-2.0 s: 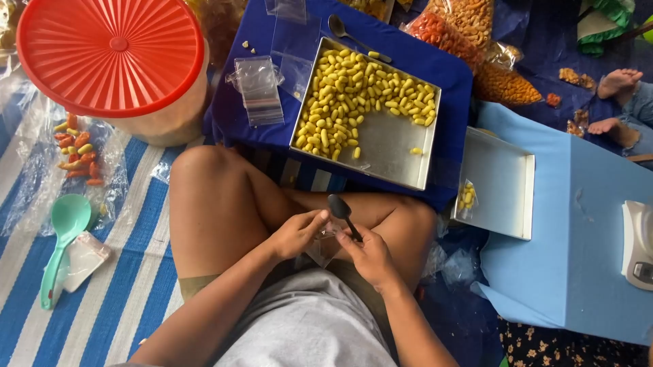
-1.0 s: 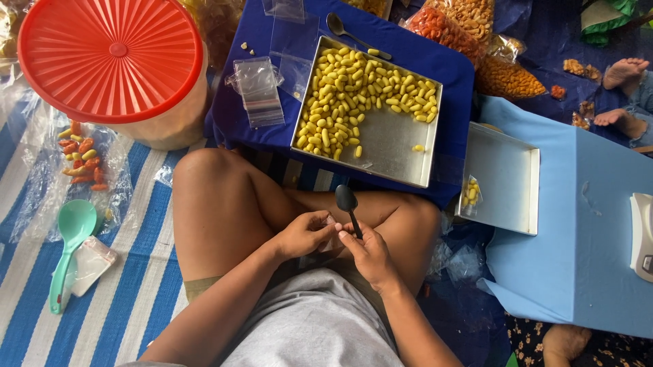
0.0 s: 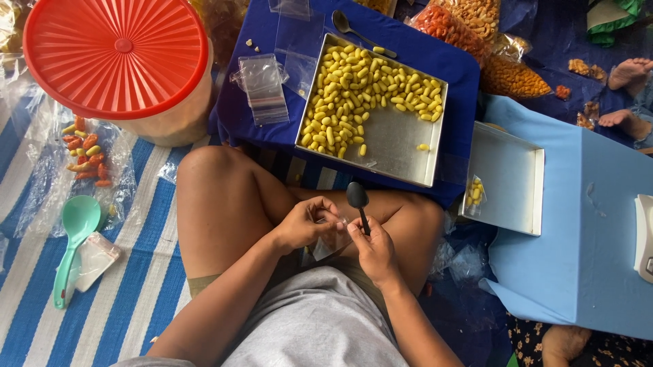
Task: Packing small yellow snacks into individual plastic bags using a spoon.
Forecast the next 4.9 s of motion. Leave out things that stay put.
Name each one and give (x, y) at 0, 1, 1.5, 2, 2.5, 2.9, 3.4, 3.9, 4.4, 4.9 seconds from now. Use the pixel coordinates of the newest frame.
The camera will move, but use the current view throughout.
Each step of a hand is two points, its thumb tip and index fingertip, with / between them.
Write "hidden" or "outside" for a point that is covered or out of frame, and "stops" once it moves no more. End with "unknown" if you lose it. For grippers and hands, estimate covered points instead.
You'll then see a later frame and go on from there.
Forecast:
dark metal spoon: (361, 210) (418, 186) (396, 187) (382, 196) (375, 206) (372, 184) (361, 180) (394, 142) (395, 113) (392, 130)
small clear plastic bag: (332, 238) (355, 191) (351, 201) (350, 207) (350, 219) (339, 216) (344, 205) (343, 183) (330, 166) (323, 159)
left hand: (344, 228)/(339, 217) (356, 197)/(357, 181) (355, 196)/(353, 195) (362, 210)/(358, 210) (360, 224)/(361, 219) (349, 224)/(354, 221) (351, 207)/(355, 198) (341, 178)/(340, 181) (329, 160)/(330, 165) (328, 153)/(328, 152)
right hand: (351, 225)/(349, 230) (387, 193)/(383, 194) (371, 200)/(371, 190) (357, 216)/(361, 208) (353, 229)/(363, 229) (346, 212)/(366, 184) (347, 203)/(359, 181) (388, 164)/(390, 160) (399, 118)/(399, 120) (413, 137)/(408, 139)

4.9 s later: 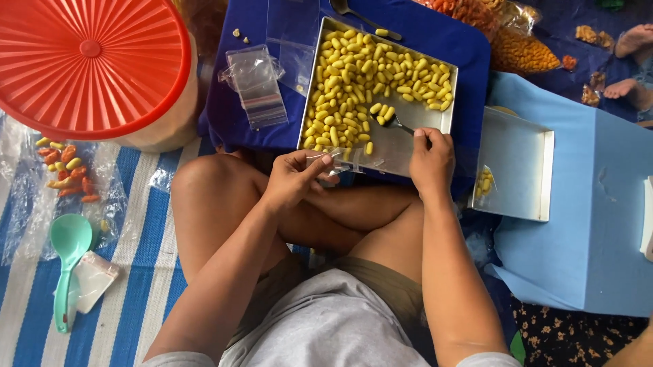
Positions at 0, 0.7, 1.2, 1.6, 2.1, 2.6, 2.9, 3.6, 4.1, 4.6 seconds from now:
dark metal spoon: (399, 124) (391, 158) (374, 168) (356, 166) (355, 163) (361, 164) (414, 135) (389, 125) (393, 131) (390, 125)
small clear plastic bag: (329, 164) (332, 162) (336, 170) (334, 169) (333, 160) (328, 160) (327, 156) (313, 142) (317, 145) (317, 146)
left hand: (334, 159)/(333, 156) (331, 159)/(330, 155) (336, 165)/(339, 157) (317, 150)/(335, 148) (311, 147)/(328, 142) (308, 148)/(324, 142) (303, 146)/(320, 139) (283, 135)/(301, 124) (289, 138)/(306, 127) (290, 140)/(307, 129)
right hand: (422, 131)/(417, 133) (420, 156)/(415, 157) (391, 163)/(390, 163) (367, 157)/(366, 159) (379, 161)/(368, 155) (391, 166)/(380, 161) (438, 151)/(432, 140) (402, 138)/(393, 128) (412, 147)/(405, 138) (405, 139)/(397, 130)

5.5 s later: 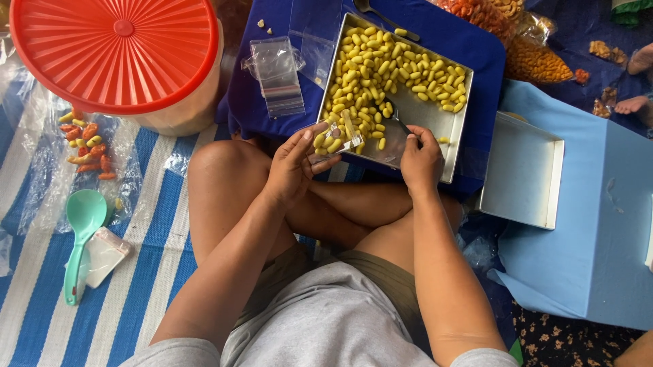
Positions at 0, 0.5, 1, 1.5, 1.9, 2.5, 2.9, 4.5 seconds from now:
dark metal spoon: (401, 123) (401, 124) (402, 123) (421, 134) (408, 136) (382, 138) (379, 129) (543, 214)
small clear plastic bag: (334, 139) (332, 138) (328, 138) (330, 137) (338, 143) (337, 145) (334, 146) (510, 203)
left hand: (309, 132)/(324, 124) (308, 131)/(323, 124) (301, 128)/(320, 122) (303, 127)/(321, 121) (311, 130)/(330, 128) (314, 133)/(333, 131) (313, 131)/(331, 132) (362, 231)/(372, 210)
right hand: (415, 136)/(408, 129) (414, 137)/(407, 130) (416, 137)/(409, 130) (437, 147)/(430, 139) (434, 145)/(425, 135) (407, 138)/(395, 134) (413, 130)/(396, 126) (523, 222)/(519, 220)

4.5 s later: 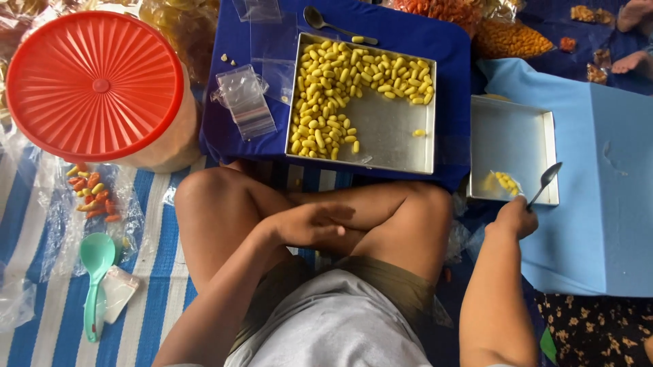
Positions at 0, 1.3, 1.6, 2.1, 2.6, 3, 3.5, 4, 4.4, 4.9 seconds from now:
dark metal spoon: (541, 190) (463, 180) (457, 175) (454, 176) (452, 173) (368, 232) (365, 242) (364, 243) (375, 243) (388, 229)
small clear plastic bag: hidden hidden hidden (244, 96) (234, 99) (331, 243) (334, 249) (335, 241) (334, 237) (349, 239)
left hand: (343, 233)/(354, 212) (534, 230)/(539, 197) (250, 119)/(253, 117) (245, 112)/(243, 111) (247, 105)/(241, 118) (333, 229)/(324, 239) (346, 238)/(341, 239) (347, 241)/(342, 245) (343, 236)/(329, 253) (343, 241)/(344, 239)
right hand: (521, 201)/(518, 200) (451, 189)/(459, 183) (449, 190)/(457, 184) (449, 190)/(453, 184) (448, 191)/(452, 184) (341, 248)/(359, 243) (352, 235)/(355, 244) (345, 238)/(358, 248) (354, 236)/(358, 249) (362, 238)/(387, 244)

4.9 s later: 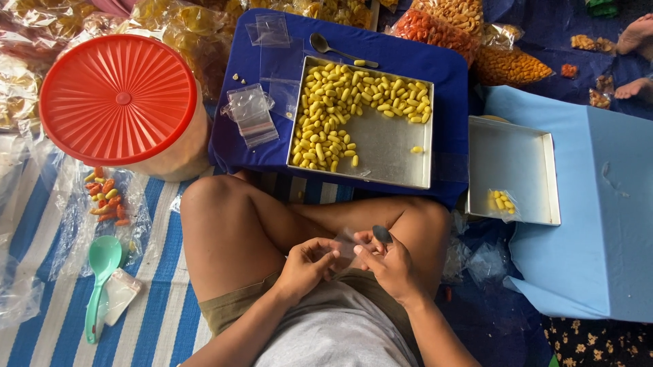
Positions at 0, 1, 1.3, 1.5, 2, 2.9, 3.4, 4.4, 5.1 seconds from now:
dark metal spoon: (384, 241) (363, 262) (374, 276) (372, 272) (385, 248) (409, 137) (363, 148) (365, 167) (335, 175)
small clear plastic bag: (345, 250) (341, 251) (338, 252) (338, 249) (334, 244) (298, 181) (294, 174) (296, 178) (295, 181)
left hand: (340, 252)/(341, 250) (342, 257)/(328, 256) (340, 259)/(331, 264) (337, 248)/(324, 261) (332, 251)/(330, 232) (303, 180)/(294, 160) (299, 172)/(287, 150) (302, 176)/(292, 155) (304, 180)/(294, 158)
right hand: (358, 248)/(382, 255) (350, 254)/(371, 270) (351, 256)/(374, 278) (348, 254)/(370, 271) (356, 241)/(382, 261) (424, 141)/(423, 140) (378, 150)/(373, 150) (378, 167)/(373, 165) (350, 174)/(347, 172)

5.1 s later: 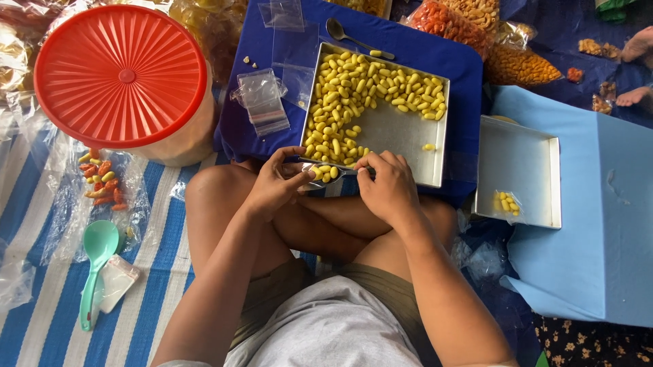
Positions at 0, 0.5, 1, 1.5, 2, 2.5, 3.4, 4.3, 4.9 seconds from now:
dark metal spoon: (347, 171) (341, 163) (324, 171) (328, 155) (358, 148) (408, 168) (384, 159) (383, 169) (372, 157)
small clear plastic bag: (306, 175) (305, 168) (305, 173) (302, 166) stops
left hand: (316, 174)/(305, 151) (300, 158)/(306, 156) (300, 155)/(312, 157) (290, 149)/(303, 150) (288, 147)/(301, 150) (295, 154)/(303, 147) (283, 151)/(296, 142) stops
right hand: (363, 171)/(359, 169) (355, 162)/(350, 163) (334, 168)/(330, 165) (345, 152)/(339, 153) (380, 151)/(372, 150) (422, 175)/(419, 170) (397, 165)/(394, 161) (396, 172)/(393, 168) (387, 157)/(380, 153)

